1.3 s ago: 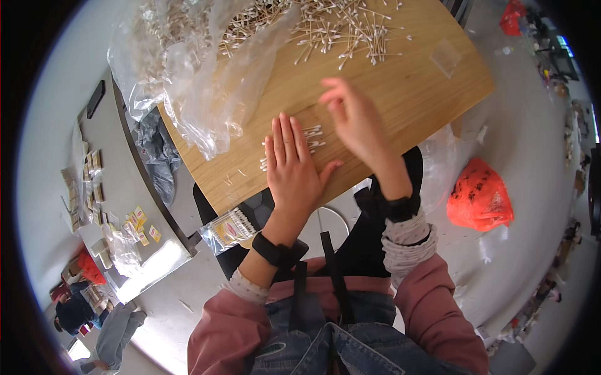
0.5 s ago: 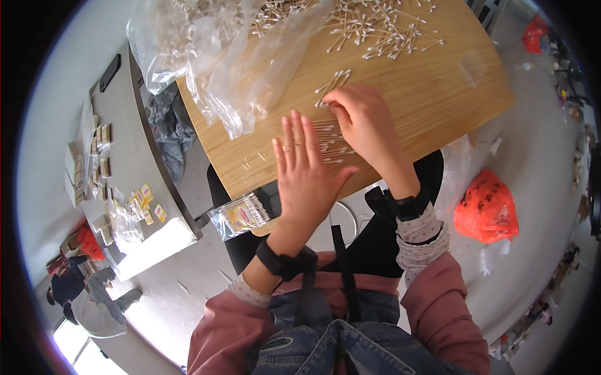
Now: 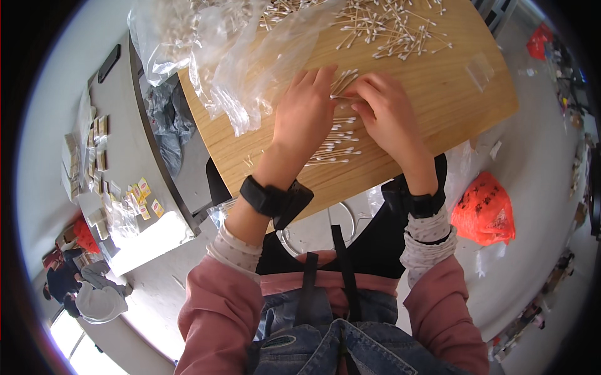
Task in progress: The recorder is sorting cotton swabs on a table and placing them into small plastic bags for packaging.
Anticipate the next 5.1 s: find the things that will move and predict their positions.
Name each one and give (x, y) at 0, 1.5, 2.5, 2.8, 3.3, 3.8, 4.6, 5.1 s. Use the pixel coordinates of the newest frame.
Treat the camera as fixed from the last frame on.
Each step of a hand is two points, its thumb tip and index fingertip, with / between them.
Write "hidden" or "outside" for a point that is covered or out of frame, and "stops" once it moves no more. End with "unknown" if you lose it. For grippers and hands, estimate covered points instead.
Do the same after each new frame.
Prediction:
row of wooden cotton swabs: (332, 142) (324, 133) (334, 129) (330, 136) (330, 124) (332, 124) stops
left hand: (332, 99)/(334, 67) (335, 131)/(297, 90) (341, 136)/(308, 95) (365, 165)/(325, 112) (284, 150)/(269, 121) (298, 132)/(284, 103) (302, 105)/(301, 101) (303, 105)/(302, 100)
right hand: (359, 99)/(357, 95) (328, 161)/(352, 106) (373, 106)/(378, 81) (373, 110)/(380, 90) (338, 159)/(367, 96) (380, 116)/(369, 90) (411, 113)/(400, 89) (402, 112)/(397, 90)

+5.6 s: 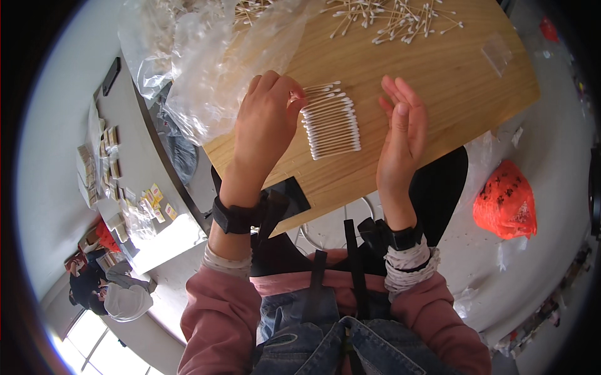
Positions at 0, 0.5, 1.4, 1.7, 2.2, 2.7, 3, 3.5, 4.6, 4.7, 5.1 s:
left hand: (300, 101)/(297, 96) (299, 101)/(298, 97) (281, 88)/(295, 66) (295, 105)/(306, 81) (263, 113)/(267, 89) (261, 106)/(280, 76) (266, 109)/(284, 77) (361, 206)/(307, 146) unknown
right hand: (402, 103)/(397, 79) (402, 103)/(394, 78) (489, 167)/(491, 161) (483, 167)/(484, 162) (478, 163)/(483, 157) (414, 86)/(392, 61) (395, 93)/(371, 63) (411, 120)/(402, 113) (382, 139)/(370, 145) (381, 139)/(369, 145) (382, 135)/(367, 138)

